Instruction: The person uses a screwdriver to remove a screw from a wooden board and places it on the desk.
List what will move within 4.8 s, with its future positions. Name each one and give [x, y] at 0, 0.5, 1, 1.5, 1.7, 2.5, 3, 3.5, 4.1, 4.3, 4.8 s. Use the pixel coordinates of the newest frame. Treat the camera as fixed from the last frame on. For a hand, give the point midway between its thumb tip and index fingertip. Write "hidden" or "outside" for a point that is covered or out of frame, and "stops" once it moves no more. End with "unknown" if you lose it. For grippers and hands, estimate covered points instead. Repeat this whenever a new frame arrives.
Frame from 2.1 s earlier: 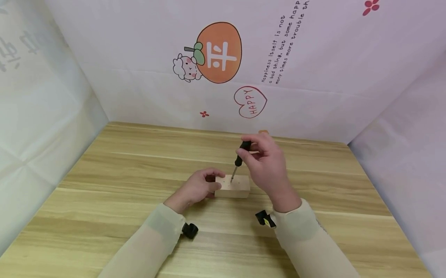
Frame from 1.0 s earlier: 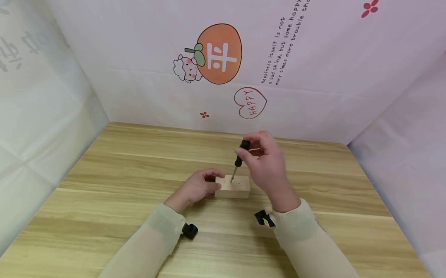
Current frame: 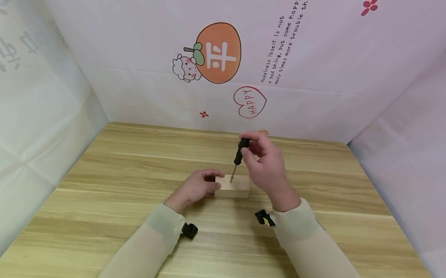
black-handled screwdriver: [238, 158] [238, 157] [239, 159] [240, 158] [240, 157] [244, 156] [246, 156] [247, 155] [289, 150] [317, 167] [325, 205]
right hand: [244, 143] [244, 143] [245, 143] [246, 142] [249, 141] [253, 140] [256, 140] [260, 138] [305, 130] [324, 148] [322, 181]

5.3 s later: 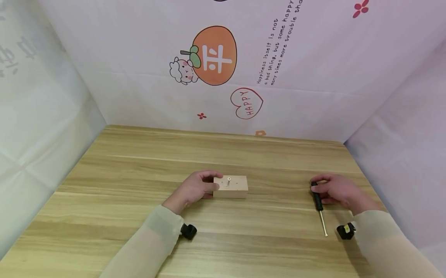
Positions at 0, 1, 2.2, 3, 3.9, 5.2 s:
small silver screw: [229, 181] [229, 181] [228, 181] hidden [233, 178] [269, 176]
right hand: [314, 185] [355, 140] [230, 179] [231, 178] [238, 169] [275, 168]

